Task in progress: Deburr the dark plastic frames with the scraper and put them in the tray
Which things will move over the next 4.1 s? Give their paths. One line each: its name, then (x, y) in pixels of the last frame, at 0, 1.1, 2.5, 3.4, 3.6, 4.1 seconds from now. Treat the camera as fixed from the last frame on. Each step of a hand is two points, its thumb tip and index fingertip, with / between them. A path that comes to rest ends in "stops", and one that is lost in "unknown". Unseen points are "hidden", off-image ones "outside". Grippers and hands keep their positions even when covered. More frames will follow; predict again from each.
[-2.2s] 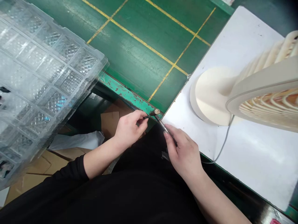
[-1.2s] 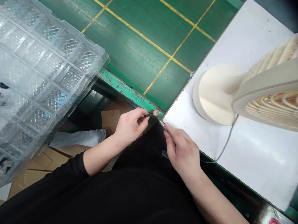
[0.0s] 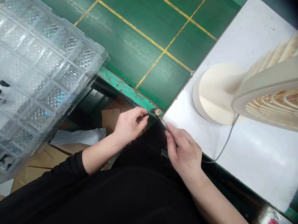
small metal hammer: (163, 123) (196, 146) (271, 172) stops
small black plastic part: (145, 114) (145, 115) outside hidden hidden outside
right hand: (168, 131)/(164, 124) (197, 155)/(196, 145) unknown

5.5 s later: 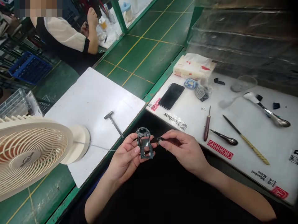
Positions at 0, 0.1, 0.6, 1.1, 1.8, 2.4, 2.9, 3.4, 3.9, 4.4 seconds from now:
small black plastic part: (157, 139) (153, 141) (146, 143) (152, 141) hidden hidden hidden hidden hidden hidden
dark model car body frame: (145, 143) (143, 147) (140, 150) (146, 149) (154, 145) (158, 150) (155, 143) (159, 144) (152, 148) (150, 157)
metal-handled scraper: (225, 138) (225, 138) (225, 138) (225, 138) (225, 138) (225, 138) (225, 136) (224, 136) (202, 149) (189, 151)
left hand: (142, 145)/(142, 136) (140, 152)/(139, 140) (137, 160)/(134, 144) (145, 162)/(145, 144) (153, 153)/(156, 140) (156, 156)/(162, 143) (154, 145)/(158, 134) (158, 149)/(162, 137) (149, 155)/(157, 140) (144, 166)/(156, 147)
right hand: (160, 142)/(161, 140) (155, 144)/(155, 140) (147, 145)/(143, 144) (155, 144)/(150, 144) (161, 140)/(160, 144) (160, 144)/(163, 145) (231, 133)/(230, 135) (224, 140)/(222, 135) (199, 163)/(214, 147) (185, 163)/(198, 151)

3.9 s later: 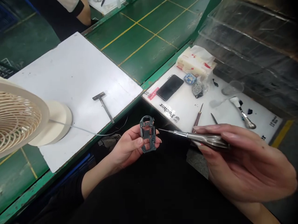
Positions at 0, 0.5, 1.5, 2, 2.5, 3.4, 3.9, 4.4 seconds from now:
dark model car body frame: (148, 134) (145, 142) (153, 149) (156, 163) (152, 155) (151, 148) (149, 145) (149, 143)
metal-handled scraper: (198, 138) (184, 139) (181, 147) (183, 156) (186, 164) (171, 149) (180, 150) (177, 149)
left hand: (146, 140)/(153, 127) (141, 150)/(153, 132) (150, 157)/(162, 146) (149, 164)/(167, 160) (153, 167)/(161, 154) (151, 161)/(155, 138) (151, 162)/(152, 136) (151, 162)/(151, 134)
right hand: (193, 149)/(220, 133) (182, 149)/(206, 135) (182, 155)/(194, 149) unknown

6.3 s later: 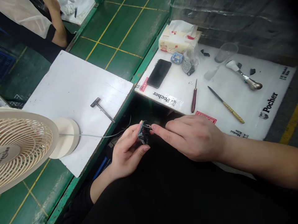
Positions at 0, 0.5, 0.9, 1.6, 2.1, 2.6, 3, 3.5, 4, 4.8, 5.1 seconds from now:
dark model car body frame: (143, 133) (139, 127) (145, 127) (128, 125) (123, 133) (112, 133) (116, 130) (128, 128) (129, 128) (133, 127) (131, 128)
metal-handled scraper: (149, 127) (157, 124) (154, 123) (208, 101) (204, 103) stops
left hand: (150, 147)/(148, 124) (143, 143)/(141, 118) (145, 143)/(148, 118) (125, 130)/(131, 116) (121, 143)/(122, 122) (110, 141)/(106, 122) (111, 129)/(118, 117) (121, 122)/(132, 128) (125, 126)/(131, 131) (131, 129)/(134, 125) (127, 130)/(130, 124)
right hand: (167, 132)/(153, 129) (158, 125)/(147, 121) (154, 126)/(148, 127) (206, 103)/(203, 99) (125, 134)/(125, 126) (117, 131)/(116, 129) (122, 129)/(120, 127) (124, 113)/(129, 117) (122, 116)/(130, 119) (128, 116)/(133, 119) (130, 117)/(133, 118)

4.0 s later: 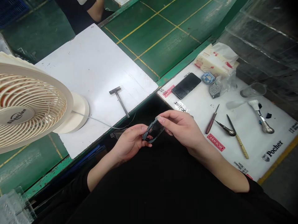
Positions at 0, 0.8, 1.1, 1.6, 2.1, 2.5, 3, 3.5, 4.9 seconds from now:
left hand: (150, 127)/(151, 133) (155, 131)/(155, 127) (153, 132)/(154, 125) (152, 133)/(153, 126) (148, 127)/(152, 125) (150, 128)/(151, 127) (150, 129)/(154, 128) (151, 131)/(153, 124) (154, 133)/(154, 124)
right hand: (156, 117)/(156, 121) (159, 119)/(158, 121) (160, 120)/(158, 121) (158, 122)/(157, 122) (158, 121)/(157, 122) (159, 123)/(157, 123) (160, 122)/(158, 122) stops

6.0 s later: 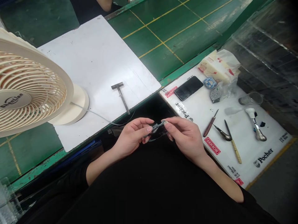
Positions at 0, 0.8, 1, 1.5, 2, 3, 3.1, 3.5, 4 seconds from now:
left hand: (155, 126)/(153, 123) (158, 135)/(159, 125) (156, 136)/(157, 123) (157, 133)/(159, 121) (154, 134)/(155, 123) (154, 128)/(154, 125) (154, 128)/(154, 125) (157, 138)/(156, 126) (155, 127)/(153, 125)
right hand: (164, 123)/(161, 122) (166, 120)/(164, 119) (167, 120)/(164, 119) (170, 117)/(168, 118) (167, 123)/(164, 121) (164, 126)/(161, 125) (164, 125)/(161, 124) (166, 121)/(163, 122) (165, 126)/(162, 125)

